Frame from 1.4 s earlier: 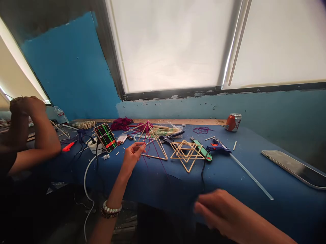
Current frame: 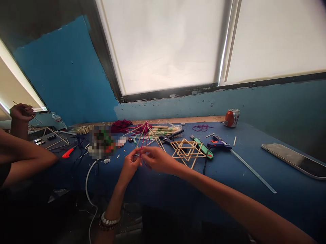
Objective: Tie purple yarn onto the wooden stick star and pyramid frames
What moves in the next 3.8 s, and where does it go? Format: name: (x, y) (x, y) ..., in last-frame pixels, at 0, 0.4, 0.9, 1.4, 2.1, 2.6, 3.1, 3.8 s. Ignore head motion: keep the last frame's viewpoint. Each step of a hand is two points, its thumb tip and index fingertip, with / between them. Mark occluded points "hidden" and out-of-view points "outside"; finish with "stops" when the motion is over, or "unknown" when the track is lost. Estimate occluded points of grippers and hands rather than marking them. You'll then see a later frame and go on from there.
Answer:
wooden stick pyramid frame: (147, 138) (147, 141) (146, 142) (143, 146) stops
purple yarn strand: (143, 142) (145, 146) (146, 145) (146, 145) (141, 150) (139, 152) (140, 151) (164, 145)
left hand: (145, 155)/(144, 149) (138, 154)/(147, 162) (137, 147)/(137, 147) (132, 153)/(130, 152) (144, 161)/(143, 164) (143, 169)/(141, 169) (142, 172)/(138, 167) (169, 167)/(172, 162)
right hand: (144, 157)/(142, 162) (158, 161)/(155, 161) (164, 147)/(164, 151) (160, 143)/(159, 143) (150, 162)/(147, 166) (150, 158)/(150, 160) (158, 164)/(157, 164) (195, 138)/(194, 141)

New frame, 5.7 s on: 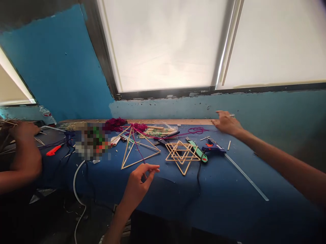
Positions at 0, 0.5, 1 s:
wooden stick star frame: (182, 155) (180, 156) (167, 163)
left hand: (155, 170)/(159, 168) (143, 169)/(148, 161) (136, 164)/(136, 164)
right hand: (211, 119)/(214, 115) (183, 150)/(183, 151) (173, 156)/(173, 158)

